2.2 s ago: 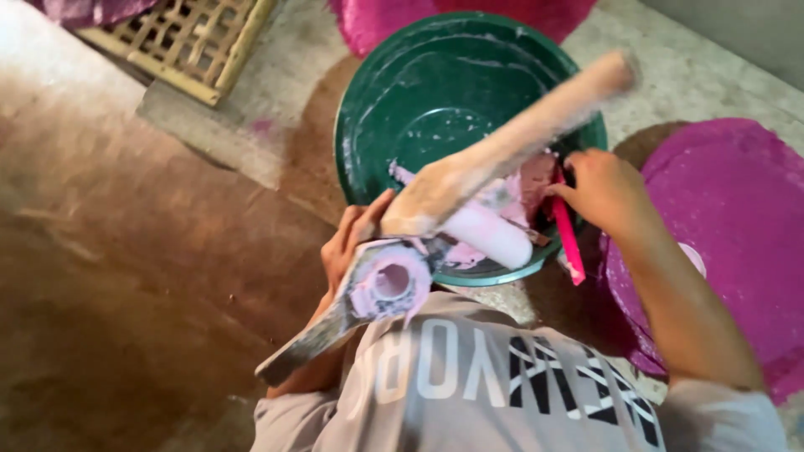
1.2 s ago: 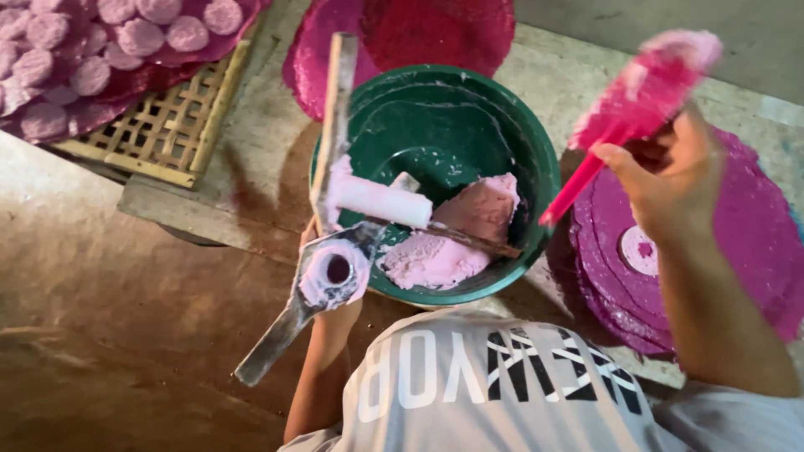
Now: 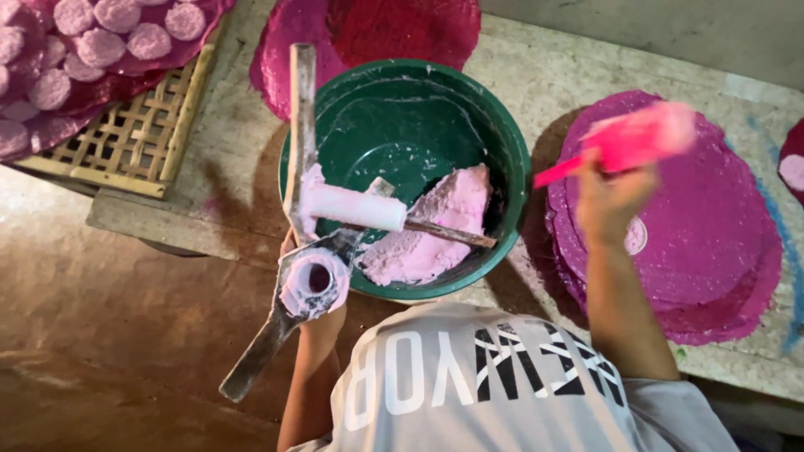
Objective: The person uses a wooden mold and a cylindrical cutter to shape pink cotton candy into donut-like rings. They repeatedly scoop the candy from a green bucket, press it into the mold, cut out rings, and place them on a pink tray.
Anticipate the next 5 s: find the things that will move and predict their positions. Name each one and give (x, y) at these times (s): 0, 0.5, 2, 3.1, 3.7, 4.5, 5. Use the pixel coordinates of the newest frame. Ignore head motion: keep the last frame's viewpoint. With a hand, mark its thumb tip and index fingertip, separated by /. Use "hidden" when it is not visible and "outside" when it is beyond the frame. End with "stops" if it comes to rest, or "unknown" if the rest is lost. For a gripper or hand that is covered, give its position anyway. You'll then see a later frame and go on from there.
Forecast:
wooden lever press with brass barrel: hidden hidden (363, 226) (355, 214) (286, 206) (281, 205) (277, 208)
red plastic spatula: (616, 147) (635, 119) (422, 312) (431, 216) (508, 166) (501, 152) (501, 152)
flat wooden scooping stick: (442, 232) (442, 232) (442, 232) (442, 232) (442, 232) (442, 232) (405, 236)
right hand: (595, 144)/(604, 131) (620, 116)/(629, 104) (396, 296)/(403, 293) (399, 233)/(400, 221) (533, 151)/(528, 151) (422, 213)/(424, 194) (441, 192)/(443, 189)

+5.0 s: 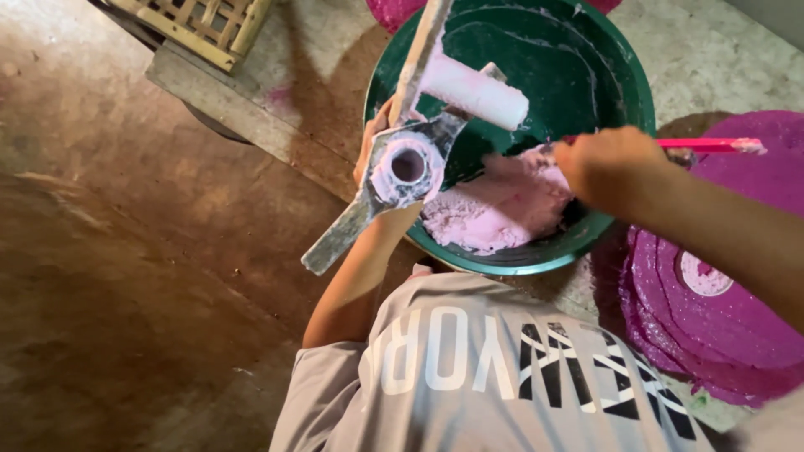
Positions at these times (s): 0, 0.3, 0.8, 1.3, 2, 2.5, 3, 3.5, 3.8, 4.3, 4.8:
wooden lever press with brass barrel: (408, 136) (412, 130) (411, 98) (529, 156) (527, 182) (524, 171) (475, 93) (472, 82) (505, 97) (542, 163) (523, 161)
flat wooden scooping stick: (523, 203) (527, 203) (523, 194) (596, 165) (680, 218) (664, 214) (533, 184) (518, 162) (560, 116) (560, 92) (570, 143)
left hand: (432, 126)/(408, 86) (433, 126)/(408, 85) (427, 128)/(411, 99) (552, 189)/(542, 151) (546, 197)/(545, 156) (527, 177)/(533, 143) (484, 107)/(456, 60) (483, 111)/(452, 40) (490, 115)/(452, 47) (538, 170)/(547, 124) (526, 179)/(524, 133)
right hand: (569, 170)/(571, 168) (554, 222)/(544, 210) (596, 214)/(576, 195) (658, 183)/(644, 169) (652, 244)/(646, 230) (646, 241)/(635, 217) (579, 236)/(574, 203) (564, 212)/(557, 175) (613, 165)/(601, 130) (655, 127)/(631, 112) (609, 192)/(605, 182)

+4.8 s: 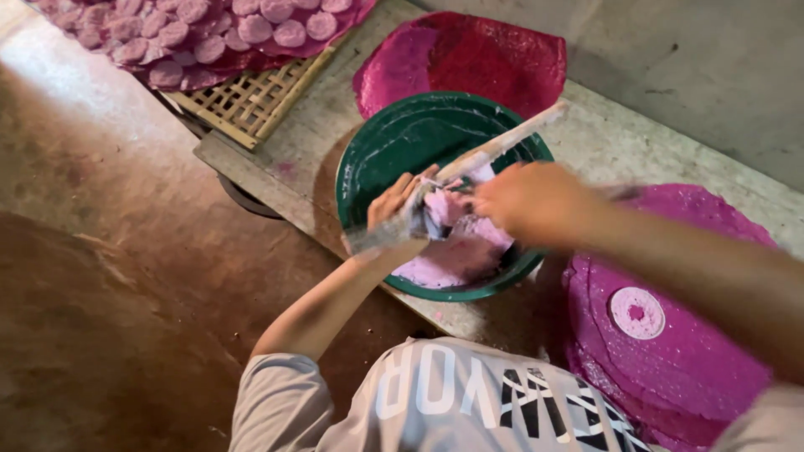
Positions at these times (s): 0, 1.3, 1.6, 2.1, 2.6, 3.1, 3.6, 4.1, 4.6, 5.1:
wooden lever press with brass barrel: (433, 201) (406, 199) (348, 160) (373, 141) (391, 155) (356, 152) (582, 336) (738, 421) (736, 433) (748, 357)
flat wooden scooping stick: (484, 196) (515, 218) (443, 175) (446, 176) (461, 186) (465, 252) stops
left hand: (438, 216)/(431, 179) (420, 226)/(418, 185) (363, 169)/(358, 152) (380, 159)/(366, 134) (382, 170)/(356, 124) (369, 194)/(361, 167) (535, 359)/(557, 324) (656, 427)/(676, 393) outside/(734, 422) (687, 277)/(755, 238)
right hand: (484, 217)/(488, 214) (437, 222)/(439, 212) (505, 211)/(490, 173) (469, 213)/(460, 187) (485, 210)/(473, 196) (474, 241)/(472, 193) (765, 312)/(794, 255) outside (775, 450)/outside outside/(730, 404)

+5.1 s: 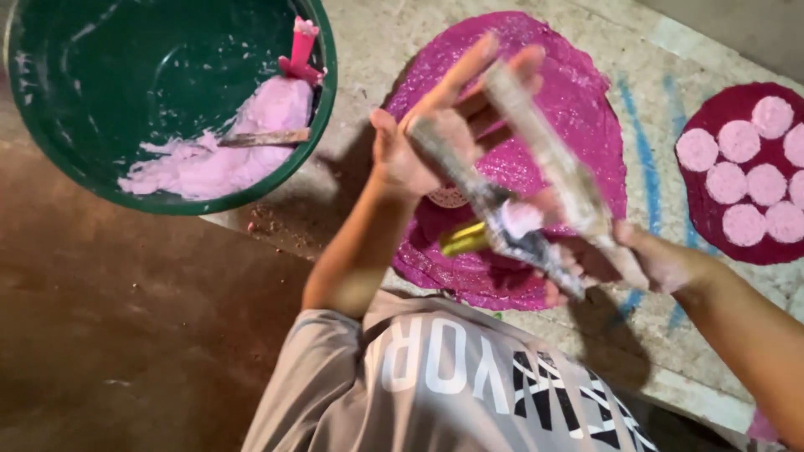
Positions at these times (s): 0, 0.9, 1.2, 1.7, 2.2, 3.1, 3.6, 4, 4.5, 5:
wooden lever press with brass barrel: (534, 207) (509, 140) (521, 141) (619, 217) (674, 266) (665, 275) (645, 261) (545, 218) (515, 161) (524, 147)
white plastic ring mold: (446, 197) (446, 197) (446, 197) (458, 179) (478, 118) (477, 170) (480, 184) (478, 195) stops
left hand: (400, 141)/(507, 51) (414, 41)/(453, 34) (423, 117)/(423, 104) (446, 213)/(450, 133) (465, 154)/(445, 69) (469, 213)/(433, 125) (485, 219)/(475, 128) (467, 76)/(559, 71) (429, 54)/(451, 60) (448, 47)/(464, 56)
right hand: (620, 221)/(552, 242) (576, 175)/(542, 213) (580, 189)/(534, 214) (640, 290)/(565, 234) (674, 343)/(619, 267) (669, 348)/(607, 276) (659, 331)/(589, 270) (594, 240)/(539, 268) (562, 186)/(540, 237) (559, 180)/(554, 215)

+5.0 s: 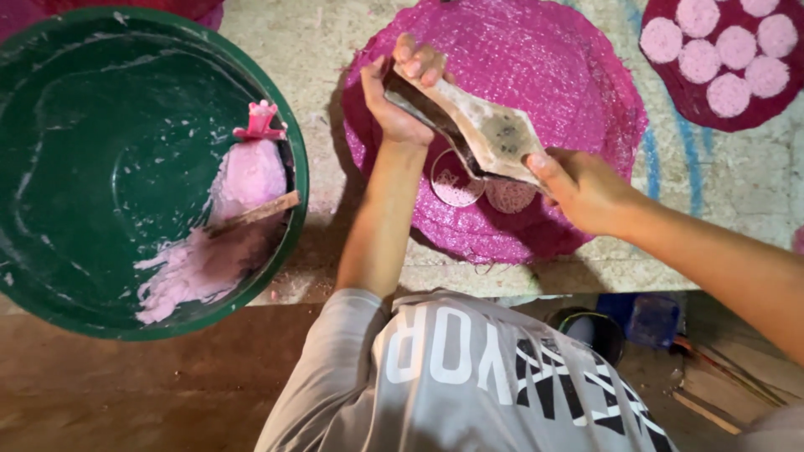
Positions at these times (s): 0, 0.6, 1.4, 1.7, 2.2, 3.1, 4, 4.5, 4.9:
wooden lever press with brass barrel: (490, 136) (502, 138) (544, 157) (623, 200) (659, 207) (550, 157) (466, 107) (453, 121) (581, 76)
white plastic ring mold: (457, 178) (457, 178) (457, 178) (457, 178) (474, 171) (427, 134) stops
left hand: (381, 60)/(401, 65) (399, 58)/(417, 65) (441, 183)/(447, 157) (450, 198)/(469, 166) (479, 208)/(472, 125) (469, 119)/(454, 55) (362, 48)/(375, 63) (361, 50)/(371, 68) (441, 139)/(445, 105)
right hand: (534, 158)/(541, 189) (546, 157)/(550, 199) (607, 213)/(543, 203) (659, 257)/(586, 228) (688, 269)/(619, 222) (598, 187)/(549, 210) (511, 110)/(536, 149) (499, 120)/(515, 159) (648, 105)/(601, 150)

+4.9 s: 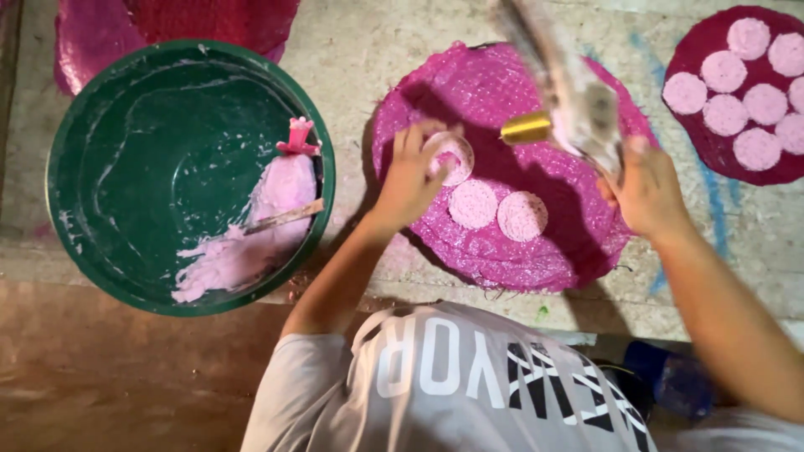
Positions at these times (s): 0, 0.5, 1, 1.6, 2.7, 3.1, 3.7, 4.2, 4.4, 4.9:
wooden lever press with brass barrel: (578, 110) (641, 180) (679, 184) (402, 331) (28, 335) (90, 253) (96, 250) outside outside (74, 269)
flat wooden scooping stick: (284, 217) (284, 217) (284, 217) (284, 217) (284, 217) (214, 242) (250, 222) (200, 263) (175, 242) (129, 258)
left hand: (450, 162)/(456, 132) (453, 194)/(468, 169) (422, 168)/(427, 134) (424, 370)/(446, 340) (95, 348)/(87, 316) (127, 275)/(116, 248) (137, 264)/(116, 238) (7, 262)/outside (38, 263)/outside (97, 277)/(60, 234)
right hand: (636, 137)/(600, 178) (670, 223)/(604, 226) (705, 238)/(635, 229) (492, 372)/(501, 309) (37, 285)/outside (214, 247)/(216, 241) (237, 240)/(241, 232) (183, 282)/(180, 268) (126, 291)/(126, 265) (63, 316)/(50, 303)

